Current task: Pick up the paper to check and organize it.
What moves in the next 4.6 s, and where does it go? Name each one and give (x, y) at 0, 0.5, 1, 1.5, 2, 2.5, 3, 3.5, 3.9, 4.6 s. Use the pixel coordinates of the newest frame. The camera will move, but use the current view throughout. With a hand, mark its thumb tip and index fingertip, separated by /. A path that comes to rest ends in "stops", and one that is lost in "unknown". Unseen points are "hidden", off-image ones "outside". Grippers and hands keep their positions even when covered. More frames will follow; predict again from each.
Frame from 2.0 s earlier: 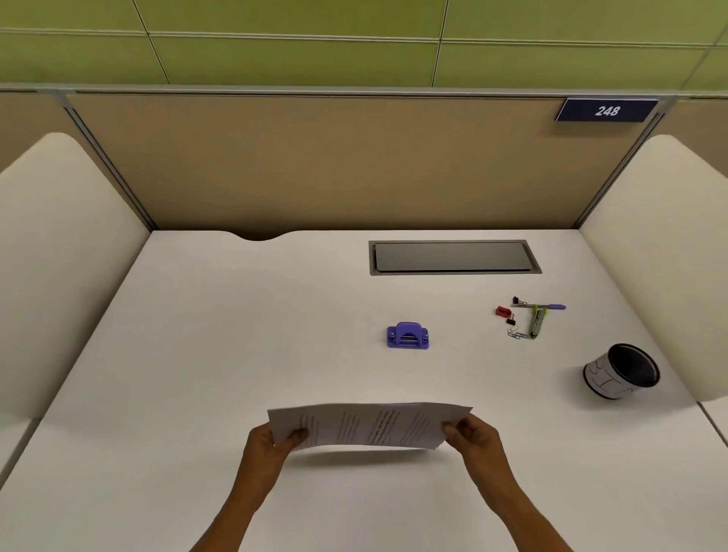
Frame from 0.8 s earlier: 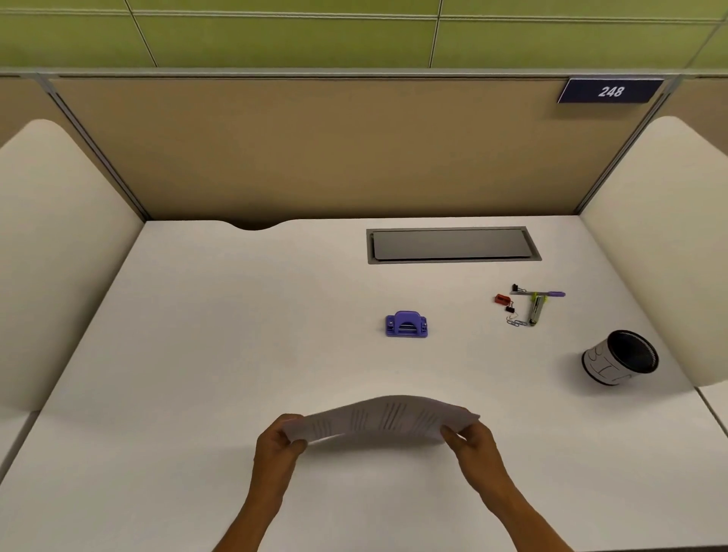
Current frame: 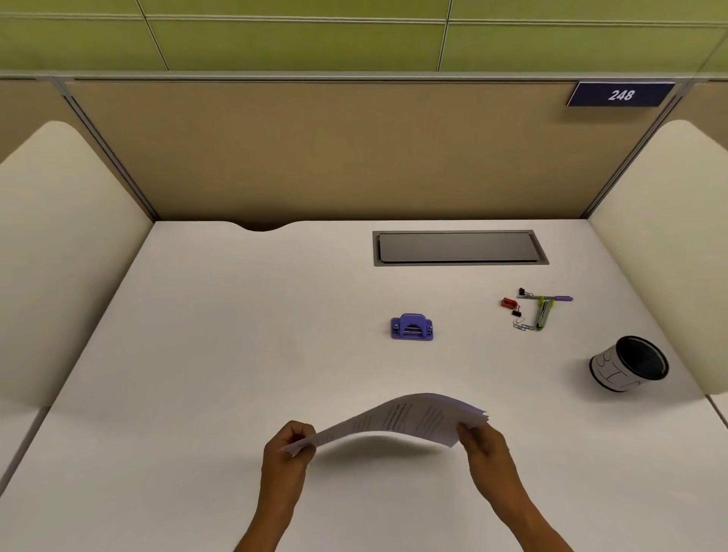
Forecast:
printed paper sheets: (387, 417) (375, 407) (359, 395) (346, 409) (312, 385) (287, 388) (264, 382) (245, 383) (239, 390) (237, 392)
left hand: (311, 452)/(314, 445) (309, 415)/(307, 402) (297, 357)/(298, 345) (277, 337)/(276, 333) (252, 404)/(261, 404) (233, 400)/(236, 399) (212, 391)/(215, 390) (198, 379)/(195, 366) (197, 382)/(196, 370) (194, 390)/(194, 379)
right hand: (461, 428)/(448, 421) (451, 415)/(437, 419) (445, 378)/(442, 355) (367, 393)/(366, 392) (335, 383)/(335, 381) (311, 385)/(310, 382) (285, 383)/(288, 379) (273, 382)/(279, 371) (271, 386)/(287, 368) (264, 383)/(288, 363)

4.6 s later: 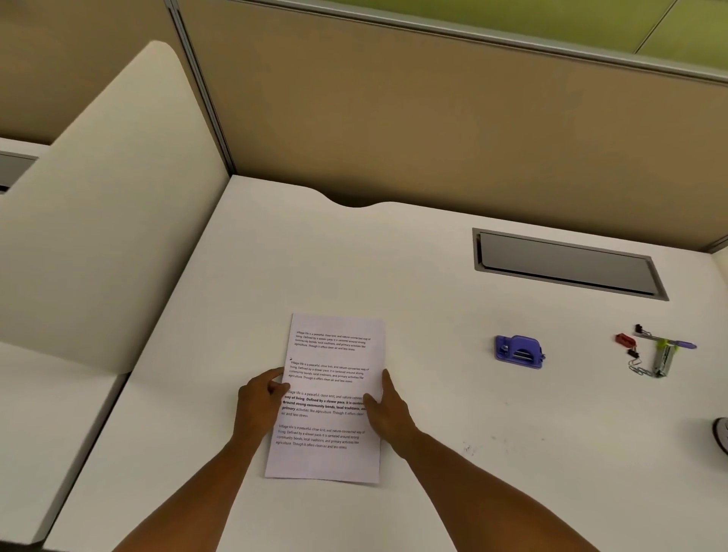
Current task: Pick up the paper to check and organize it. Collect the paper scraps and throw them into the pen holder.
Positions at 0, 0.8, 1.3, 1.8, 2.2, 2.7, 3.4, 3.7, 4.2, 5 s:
left hand: (285, 385)/(283, 370) (289, 381)/(284, 371) (290, 381)/(281, 368) (338, 430)/(314, 395) (389, 466)/(352, 413) (384, 460)/(350, 412) (424, 466)/(385, 418) (450, 462)/(421, 419) (436, 441)/(427, 403) (429, 436)/(425, 400)
right hand: (367, 393)/(387, 370) (370, 396)/(386, 367) (370, 393)/(390, 356) (447, 401)/(440, 387) (495, 434)/(488, 420) (567, 477)/(561, 459) (549, 498)/(549, 465) outside (468, 499)/(483, 447) (486, 463)/(510, 424)

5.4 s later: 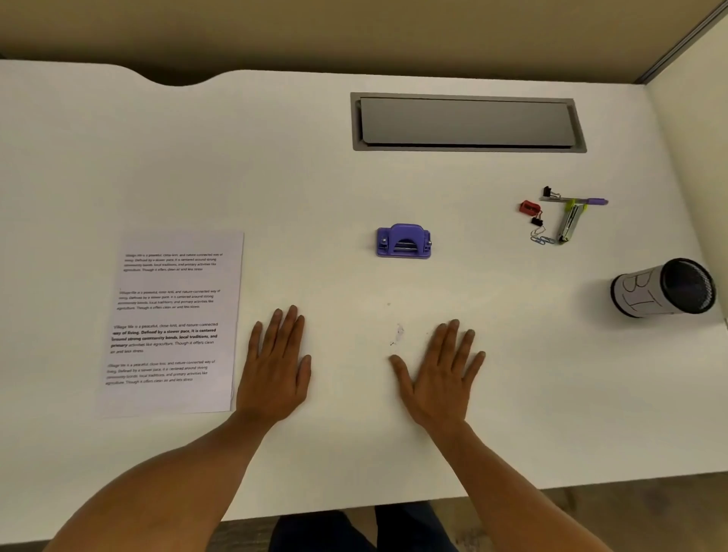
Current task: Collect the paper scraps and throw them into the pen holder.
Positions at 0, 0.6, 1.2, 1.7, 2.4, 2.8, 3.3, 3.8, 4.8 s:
tiny paper scraps: (398, 335) (395, 334) (397, 329) (397, 329) (396, 331) (389, 329) (392, 325) (444, 316) hidden
left hand: (301, 356)/(295, 317) (302, 356)/(296, 317) (304, 357)/(297, 318) (304, 357)/(297, 318) (303, 356)/(296, 317) (303, 356)/(296, 317) (304, 355)/(297, 316) (365, 339)/(339, 296) (385, 336)/(347, 300)
right hand: (396, 356)/(445, 329) (396, 411)/(387, 362) (396, 339)/(406, 285) (408, 348)/(420, 302) (399, 339)/(408, 309) (391, 331)/(389, 321) (400, 320)/(398, 324) (438, 312)/(432, 314) (720, 280)/(706, 279)

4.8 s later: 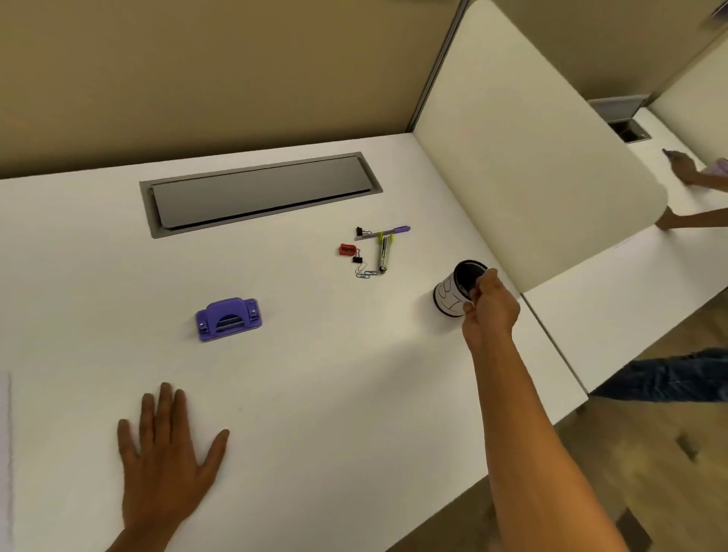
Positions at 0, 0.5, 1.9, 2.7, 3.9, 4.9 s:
left hand: (223, 429)/(179, 401) (222, 433)/(178, 401) (195, 429)/(176, 397) (192, 434)/(178, 400) (266, 406)/(244, 370) (265, 407)/(244, 371)
right hand: (483, 273)/(475, 275) (483, 278)/(479, 279) (226, 453)/(236, 402) (295, 407)/(320, 363) (323, 376)/(324, 378) (477, 279)/(465, 277)

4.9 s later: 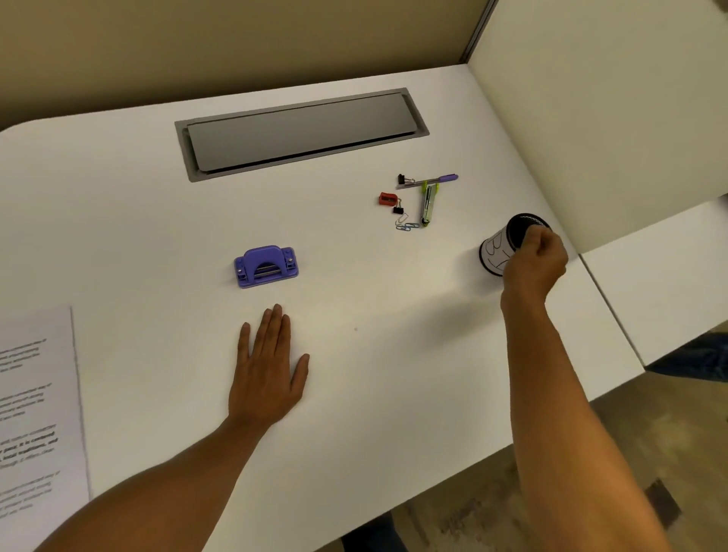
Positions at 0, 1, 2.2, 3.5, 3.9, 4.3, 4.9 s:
right hand: (535, 234)/(522, 231) (435, 273)/(439, 270) (382, 334)/(366, 327) (361, 316)/(365, 307) (366, 312)/(366, 312) (379, 318)/(371, 316) (420, 288)/(417, 288)

